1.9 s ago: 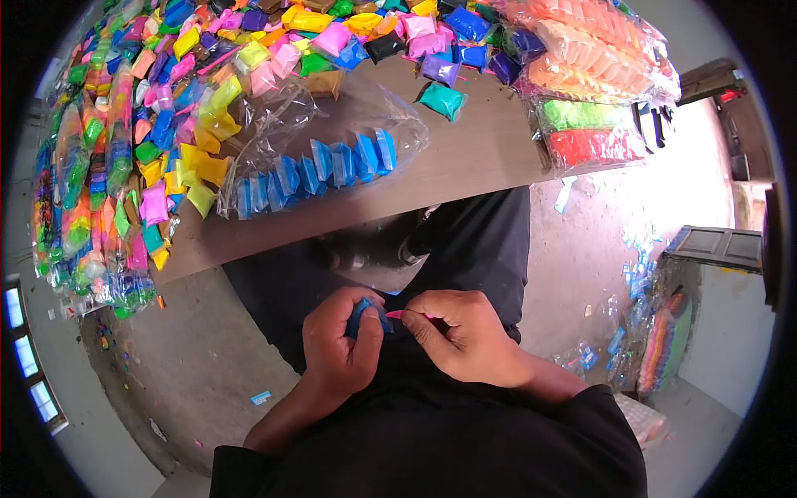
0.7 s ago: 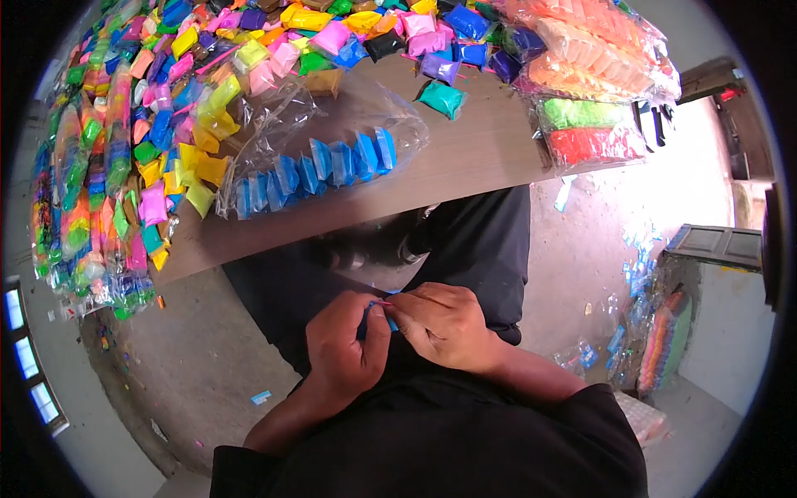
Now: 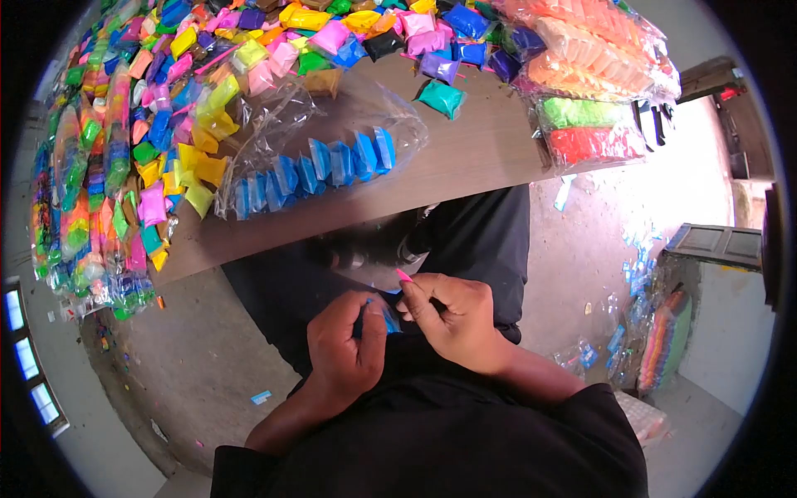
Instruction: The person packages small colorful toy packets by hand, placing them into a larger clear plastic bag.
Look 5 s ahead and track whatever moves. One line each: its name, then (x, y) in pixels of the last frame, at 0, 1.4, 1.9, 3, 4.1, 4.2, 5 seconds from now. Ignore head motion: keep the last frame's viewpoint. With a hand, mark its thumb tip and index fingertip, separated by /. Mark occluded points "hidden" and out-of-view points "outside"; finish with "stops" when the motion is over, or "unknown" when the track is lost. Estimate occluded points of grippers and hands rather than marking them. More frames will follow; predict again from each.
blue clay packet: (379, 317) (379, 291) (363, 292) (404, 338) (383, 271) (385, 270) (401, 326)
pink plastic sculpting tool: (405, 278) (450, 277) (443, 298) (452, 291) (452, 297) (455, 295) (433, 313)
left hand: (373, 305)/(377, 309) (397, 301)/(381, 286) (353, 283)/(350, 273) (371, 322)/(378, 309) (375, 302)/(366, 290) (379, 304)/(369, 292) (375, 326)/(376, 318)
right hand: (405, 293)/(403, 288) (403, 289)/(407, 283) (406, 310)/(409, 311) (405, 308)/(400, 306) (408, 287)/(407, 280) (405, 292)/(402, 271) (415, 338)/(392, 301)

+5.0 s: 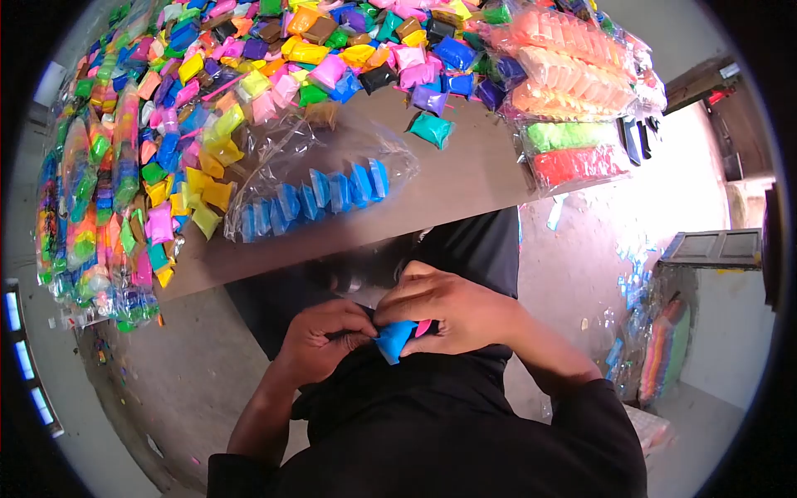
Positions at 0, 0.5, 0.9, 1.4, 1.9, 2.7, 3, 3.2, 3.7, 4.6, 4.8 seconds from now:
blue clay packet: (395, 340) (378, 316) (358, 203) (377, 159) (386, 170) hidden hidden hidden hidden (378, 175) (378, 175)
pink plastic sculpting tool: (423, 327) (412, 326) (453, 191) (438, 164) (443, 159) (435, 156) (415, 148) (411, 143) (419, 148) (469, 178) (468, 180)
clear plastic bag of blue packets: (318, 181) (318, 181) (318, 181) (311, 177) (315, 175) (302, 178) (295, 178) (293, 176) (292, 178) (309, 177) (309, 177)
left hand: (371, 340)/(371, 334) (383, 322)/(378, 309) (366, 217)/(353, 204) (397, 161)/(371, 154) (394, 170)/(375, 145) (390, 215)/(406, 182) (382, 213)/(395, 183) (377, 209)/(391, 183) (372, 216)/(388, 185) (167, 69)/(164, 71) (185, 36)/(168, 44)
right hand: (407, 350)/(385, 317) (391, 337)/(377, 308) (413, 188)/(431, 160) (417, 158)/(419, 155) (418, 157)/(420, 157) (412, 153)/(423, 156) (397, 154)/(409, 155) (402, 148)/(410, 146) (396, 151)/(409, 150) (453, 159)/(461, 161) (455, 158)/(467, 167)

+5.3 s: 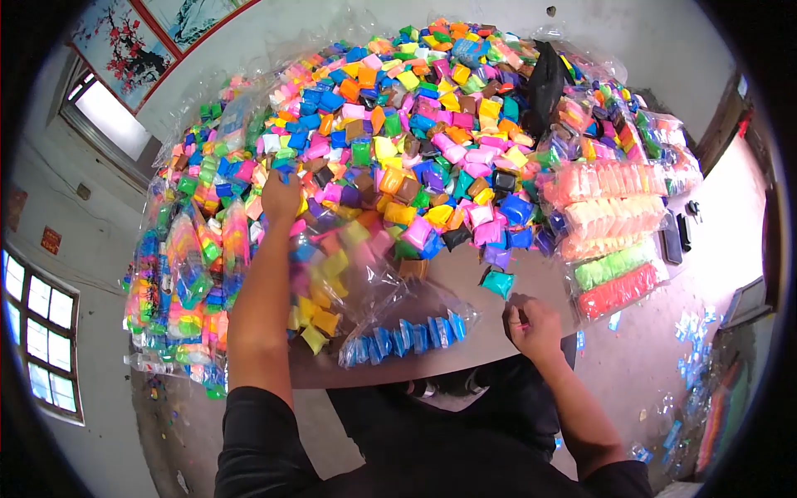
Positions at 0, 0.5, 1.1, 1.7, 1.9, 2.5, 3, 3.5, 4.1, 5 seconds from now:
blue clay packet: (284, 171) (316, 258) (434, 411) (433, 404) (432, 405) (440, 407) (437, 418) stops
pink plastic sculpting tool: (524, 327) (528, 323) (483, 388) (504, 401) (492, 408) (481, 416) (481, 407) (458, 417) (447, 428) (448, 425)
left hand: (293, 174)/(282, 177) (302, 248)/(308, 237) (422, 396)/(430, 390) (434, 410)/(428, 392) (429, 409)/(427, 395) (432, 400)/(435, 394) (428, 397)/(441, 413) (429, 402)/(443, 419) (426, 404)/(438, 411) (425, 410)/(433, 416)
right hand: (515, 308)/(524, 314) (519, 312)/(522, 309) (440, 394)/(441, 389) (470, 393)/(471, 394) (470, 401)/(465, 397) (454, 413)/(458, 412) (465, 405)/(470, 396) (466, 416)/(463, 419) (454, 435)/(450, 431) (452, 436)/(455, 436)

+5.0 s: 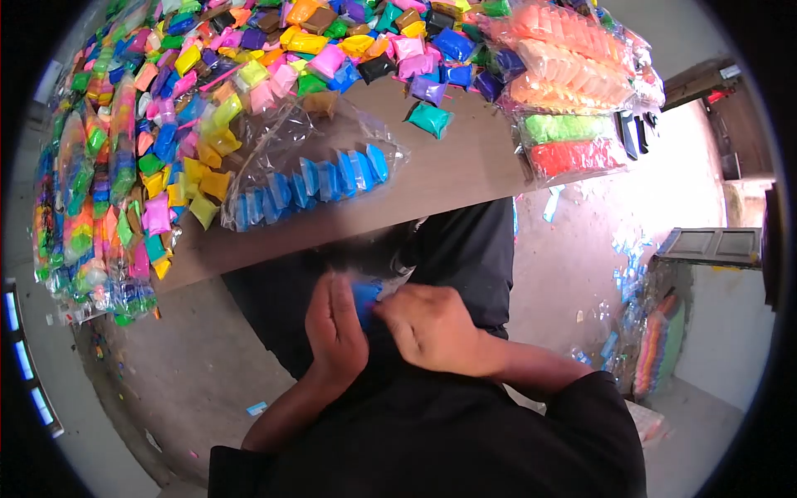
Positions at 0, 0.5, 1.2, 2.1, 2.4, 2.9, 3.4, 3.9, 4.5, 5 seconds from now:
blue clay packet: (365, 300) (363, 300) (367, 301) (354, 304) (352, 306) (352, 311) (347, 313) (351, 310) (352, 307) (352, 284)
pink plastic sculpting tool: (376, 303) (375, 297) (369, 332) (363, 317) (365, 305) (359, 345) (371, 286) (369, 272) (391, 261) (417, 273)
left hand: (340, 281)/(354, 290) (342, 286)/(351, 291) (348, 276)/(363, 286) (332, 277)/(358, 278) (333, 277)/(355, 289) (338, 287)/(358, 304) (337, 279)/(360, 290) (334, 282)/(357, 287) (325, 279)/(348, 287) (368, 290)/(355, 282)
right hand: (384, 319)/(388, 318) (388, 300)/(386, 302) (388, 337)/(383, 333) (380, 320)/(378, 315) (382, 321)/(381, 313) (379, 346)/(379, 343) (381, 298)/(387, 291) (387, 292)/(389, 281) (384, 279)/(389, 270) (381, 277)/(386, 282)

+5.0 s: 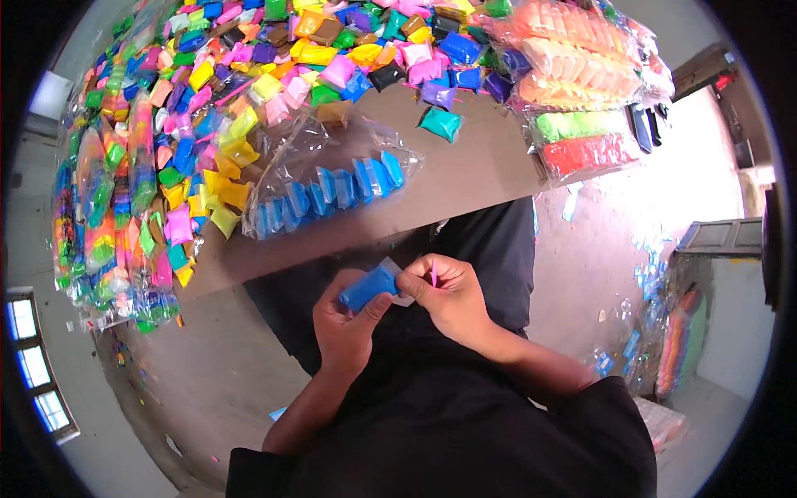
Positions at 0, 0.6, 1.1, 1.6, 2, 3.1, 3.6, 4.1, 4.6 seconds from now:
blue clay packet: (370, 288) (357, 279) (392, 300) (387, 296) (388, 295) (393, 291) (384, 304) (384, 300) (365, 297)
pink plastic sculpting tool: (433, 275) (453, 294) (441, 278) (436, 261) (405, 299) (433, 268) (431, 260) (416, 292) (424, 294)
left hand: (386, 293)/(373, 285) (363, 274)/(357, 269) (401, 295)/(400, 288) (382, 284)/(396, 279) (371, 280)/(395, 294) (389, 294)/(385, 275) (397, 303)/(400, 300) (397, 296)/(397, 296) (395, 292)/(386, 301)
right hand: (398, 280)/(403, 285) (424, 290)/(436, 299) (402, 282)/(408, 280) (420, 259)/(426, 257) (413, 302)/(419, 301) (409, 277)/(417, 289) (422, 262)/(435, 270) (428, 292)/(423, 283) (428, 300)/(412, 277)

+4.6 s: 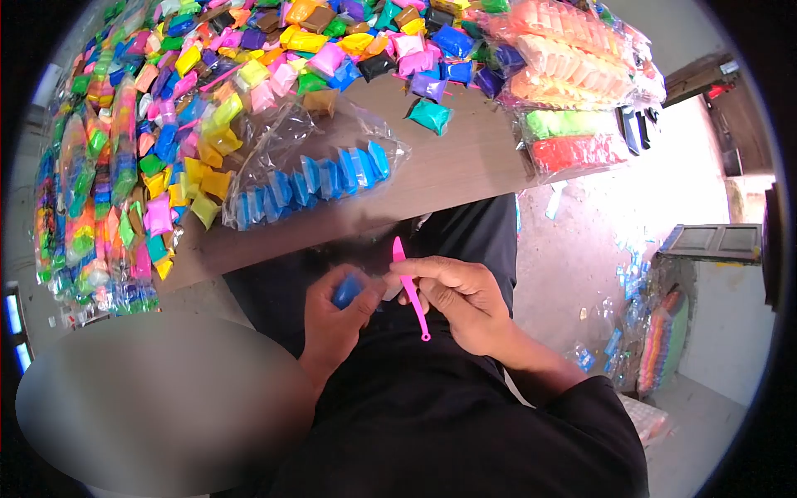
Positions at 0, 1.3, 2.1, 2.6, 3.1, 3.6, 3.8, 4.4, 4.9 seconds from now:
blue clay packet: (349, 291) (358, 300) (357, 303) (369, 318) (353, 308) (360, 304) (369, 309) (349, 298) (350, 293)
pink plastic sculpting tool: (411, 289) (436, 287) (433, 287) (425, 271) (419, 278) (413, 277) (413, 282) (422, 271) (415, 284)
left hand: (380, 286)/(370, 295) (360, 297)/(368, 288) (359, 299)/(365, 289) (351, 281)/(367, 298) (357, 279)/(366, 300) (368, 280)/(371, 300) (383, 293)/(382, 311) (353, 270)/(357, 291) (349, 265)/(356, 287)
right hand: (415, 295)/(398, 270) (408, 289)/(401, 283) (403, 291)/(398, 283) (395, 291)/(386, 285) (394, 302)/(389, 297) (394, 302)/(392, 298) (400, 306)/(398, 302) (404, 285)/(399, 281) (383, 302)/(390, 295)

